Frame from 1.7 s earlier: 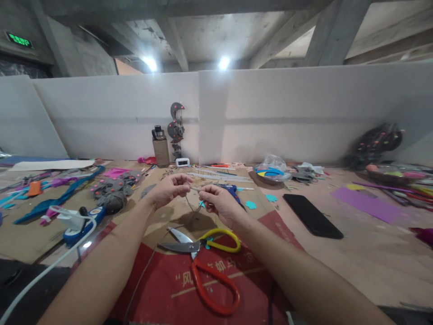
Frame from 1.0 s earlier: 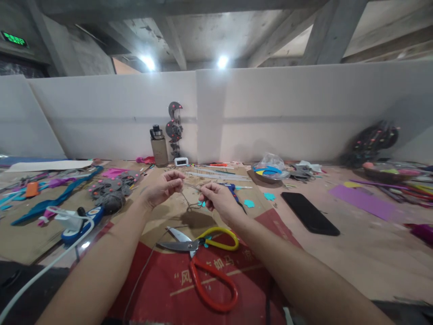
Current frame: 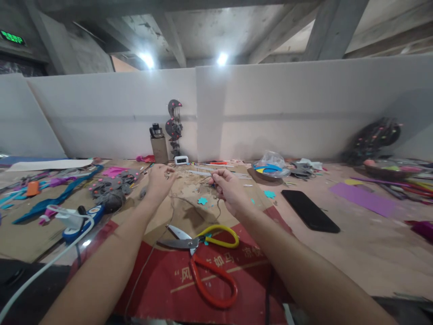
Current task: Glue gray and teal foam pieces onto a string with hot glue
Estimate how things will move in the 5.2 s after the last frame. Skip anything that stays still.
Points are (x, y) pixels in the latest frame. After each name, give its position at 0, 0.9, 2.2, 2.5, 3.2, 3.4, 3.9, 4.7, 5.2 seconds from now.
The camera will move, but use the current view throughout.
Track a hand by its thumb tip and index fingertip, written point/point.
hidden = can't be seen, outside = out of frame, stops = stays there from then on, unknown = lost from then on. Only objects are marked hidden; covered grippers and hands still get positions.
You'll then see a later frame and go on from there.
gray yarn string: (193, 206) (192, 204) (198, 210) (199, 211) (186, 200) (187, 201) (196, 206) (192, 208) (191, 211)
teal foam flower piece: (202, 200) (202, 200) (202, 200) (201, 196) (198, 183) (198, 183) (204, 185) (201, 185) (201, 188)
left hand: (180, 172)/(177, 173) (200, 186)/(193, 194) (203, 195)/(201, 196) unknown
right hand: (213, 175)/(214, 174) (202, 190)/(201, 193) (208, 189)/(207, 192) (209, 189)/(208, 191) (203, 188)/(201, 190) (204, 187)/(203, 189) (206, 187)/(205, 187) (205, 189)/(204, 188) (206, 191)/(204, 191)

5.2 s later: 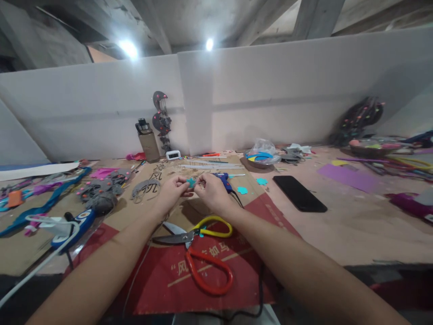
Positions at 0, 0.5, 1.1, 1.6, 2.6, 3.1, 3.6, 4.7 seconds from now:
gray yarn string: (184, 207) (184, 205) (185, 205) (175, 198) stops
teal foam flower piece: (191, 182) (191, 182) (191, 181) (170, 169) (180, 175) (177, 174) stops
blue hot glue gun: (223, 179) (223, 179) (223, 179) (223, 179) (214, 157) (206, 162) (200, 166) (198, 168)
left hand: (194, 182)/(189, 182) (194, 183)/(193, 183) (195, 183)/(194, 184) (173, 168)/(171, 169) (181, 175)/(180, 175) (180, 174)/(177, 175) stops
right hand: (198, 185)/(197, 185) (197, 183)/(195, 185) (196, 184)/(195, 187) (192, 188)/(192, 195) (218, 171)/(219, 164) (203, 174)/(202, 166) (197, 180)/(199, 170) (198, 181)/(197, 170)

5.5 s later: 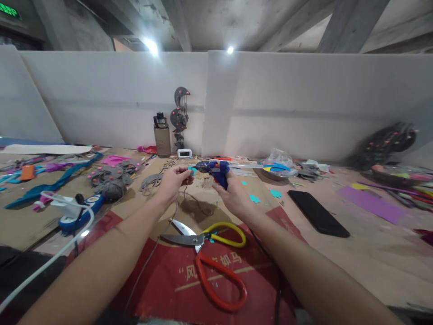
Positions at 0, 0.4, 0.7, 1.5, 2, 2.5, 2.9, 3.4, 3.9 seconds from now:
gray yarn string: (189, 196) (190, 196) (190, 196) (190, 196) (197, 200) (199, 198) (206, 200) stops
teal foam flower piece: (193, 170) (193, 170) (193, 170) (194, 169) (202, 175) (206, 174) (209, 179) stops
blue hot glue gun: (217, 169) (218, 168) (218, 168) (221, 168) (225, 182) (231, 184) hidden hidden hidden
left hand: (195, 170)/(190, 171) (195, 169)/(190, 170) (195, 169)/(190, 171) (197, 171)/(192, 171) (203, 176)/(200, 175) (206, 177)/(204, 175) (211, 179)/(207, 179) (211, 180)/(207, 179) (213, 183)/(210, 181)
right hand: (213, 181)/(213, 170) (214, 182)/(213, 171) (214, 181)/(213, 170) (216, 180)/(216, 170) (224, 184)/(230, 184) (205, 183)/(208, 181) (214, 177)/(213, 179) stops

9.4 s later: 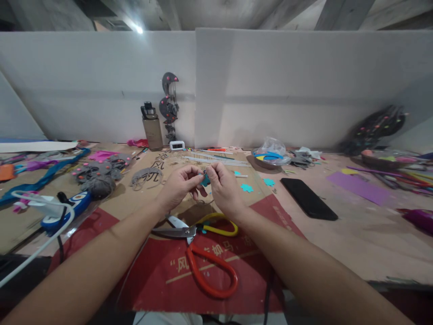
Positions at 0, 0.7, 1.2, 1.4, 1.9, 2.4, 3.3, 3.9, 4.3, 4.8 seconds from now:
teal foam flower piece: (206, 179) (202, 176) (202, 176) (202, 176) (200, 176) (198, 174) (201, 174) stops

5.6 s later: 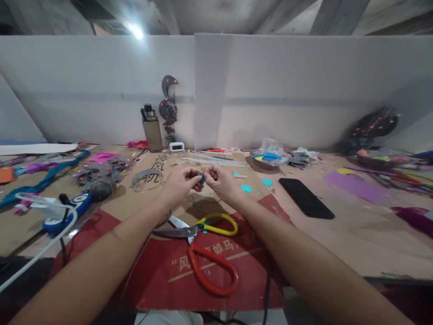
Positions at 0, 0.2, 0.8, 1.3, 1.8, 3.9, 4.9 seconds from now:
gray yarn string: (198, 196) (198, 196) (196, 196) (194, 195) (190, 193) (177, 188) (180, 189)
teal foam flower piece: (203, 178) (203, 178) (201, 180) (199, 177) (196, 172) (179, 158) (182, 161)
blue hot glue gun: (213, 176) (213, 176) (213, 176) (213, 176) (213, 176) (209, 155) (207, 158)
left hand: (205, 177)/(205, 177) (205, 180)/(207, 176) (205, 176)/(201, 178) (201, 173)/(197, 175) (195, 168)/(193, 169) (178, 155)/(176, 157) (179, 157)/(177, 159)
right hand: (204, 174)/(205, 176) (205, 173)/(206, 176) (204, 175)/(203, 172) (203, 176)/(202, 177) (201, 177)/(198, 179) (208, 170)/(208, 156) (207, 173)/(206, 161)

